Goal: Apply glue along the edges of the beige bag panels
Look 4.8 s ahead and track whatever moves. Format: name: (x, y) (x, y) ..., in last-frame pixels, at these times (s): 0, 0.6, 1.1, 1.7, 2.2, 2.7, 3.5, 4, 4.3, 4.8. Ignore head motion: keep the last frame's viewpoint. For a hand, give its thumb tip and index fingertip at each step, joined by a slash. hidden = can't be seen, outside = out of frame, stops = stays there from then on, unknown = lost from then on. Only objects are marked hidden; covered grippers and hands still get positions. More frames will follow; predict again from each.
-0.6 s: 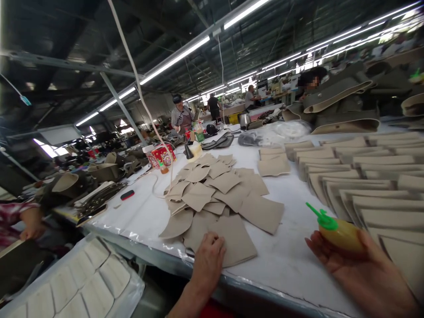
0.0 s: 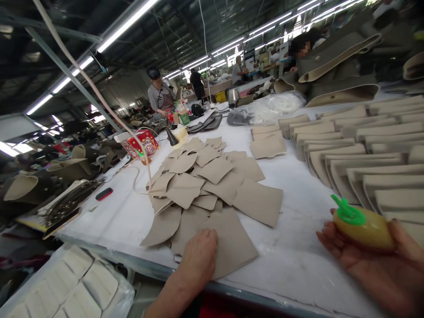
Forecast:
glue bottle with green nozzle: (363, 228) (358, 230) (362, 249) (353, 263) (321, 253) (324, 255) (330, 264) (329, 257) (327, 266) (323, 289)
left hand: (208, 247)/(215, 250) (224, 268)/(232, 256) (230, 265)/(236, 254) (252, 242)/(259, 238) (251, 241)/(260, 239) (251, 242)/(265, 237) (252, 243)/(266, 237) (252, 244)/(264, 235) (252, 242)/(262, 231) (253, 243)/(260, 229)
right hand: (385, 218)/(347, 213) (367, 220)/(343, 212) (369, 246)/(346, 226) (341, 266)/(347, 231) (305, 257)/(311, 227) (308, 253)/(316, 228) (319, 261)/(323, 239) (318, 258)/(325, 237) (316, 267)/(322, 243) (310, 284)/(315, 258)

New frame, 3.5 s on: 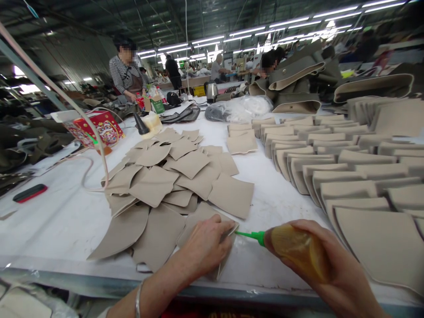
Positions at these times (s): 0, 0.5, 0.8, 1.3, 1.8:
glue bottle with green nozzle: (295, 249) (294, 243) (292, 251) (289, 273) (288, 282)
left hand: (226, 237)/(240, 229) (226, 238)/(238, 227) (227, 236)/(236, 223) stops
right hand: (287, 248)/(291, 227) (286, 245)/(290, 225) (283, 253)/(288, 230) (279, 270)/(282, 244) (282, 279)/(284, 248)

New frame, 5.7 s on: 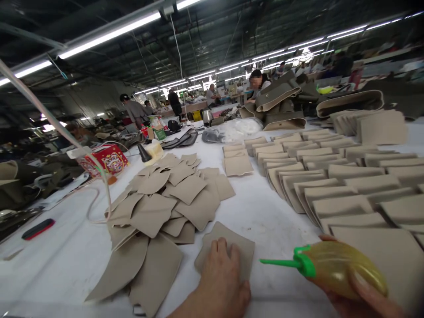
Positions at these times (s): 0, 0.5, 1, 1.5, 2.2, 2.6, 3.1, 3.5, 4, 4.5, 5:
glue bottle with green nozzle: (338, 269) (355, 283) (347, 283) (305, 267) (303, 265) (309, 261) (305, 276) (304, 298) (302, 308) (309, 288) (313, 297)
left hand: (245, 285)/(236, 253) (241, 289)/(236, 263) (233, 262)/(239, 258) (236, 258)/(239, 252) (237, 259)/(246, 256) (238, 260)/(245, 257) (237, 261)/(247, 250) (238, 262)/(246, 244) stops
right hand: (347, 269)/(331, 241) (352, 279)/(343, 246) (333, 280)/(337, 249) (295, 274)/(299, 243) (295, 267)/(298, 241) (297, 265)/(303, 237) (296, 274)/(300, 248) (295, 290)/(297, 261) (294, 301)/(297, 268) (297, 295)/(301, 263) (306, 301)/(307, 265)

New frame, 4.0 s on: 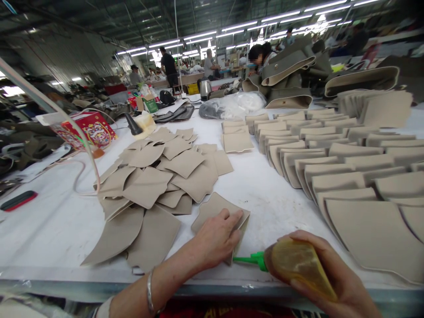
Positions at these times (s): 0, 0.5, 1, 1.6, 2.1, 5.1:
glue bottle with green nozzle: (297, 266) (306, 250) (308, 257) (304, 262) (306, 232) hidden
beige bag panel: (221, 221) (221, 219) (221, 220) (222, 220) (221, 219) (243, 147)
left hand: (238, 230)/(243, 213) (238, 229)/(244, 213) (239, 229)/(244, 213) (240, 230)/(244, 213) (240, 228)/(245, 213) (227, 265)/(224, 248)
right hand: (292, 261)/(294, 234) (296, 256)/(299, 230) (301, 260)/(305, 231) (297, 265)/(298, 237) (301, 233)/(307, 213) unknown

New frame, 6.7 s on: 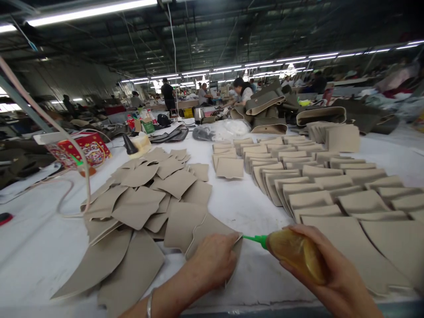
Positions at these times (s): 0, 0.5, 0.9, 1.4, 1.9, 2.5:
glue bottle with green nozzle: (295, 252) (295, 254) (296, 257) (296, 261) (296, 286) (296, 290)
left hand: (228, 253)/(242, 239) (230, 256)/(238, 253) (232, 255)/(241, 247) (230, 252)/(239, 239) stops
right hand: (285, 256)/(289, 231) (286, 256)/(289, 233) (287, 256)/(290, 234) (286, 266)/(289, 241) (287, 283)/(287, 253) (289, 292)/(287, 256)

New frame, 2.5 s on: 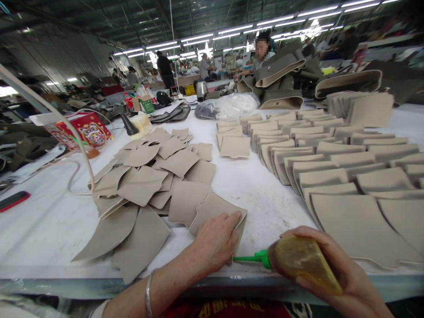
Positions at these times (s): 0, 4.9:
beige bag panel: (218, 221) (240, 149)
left hand: (234, 229)/(241, 215) (199, 213)/(196, 203)

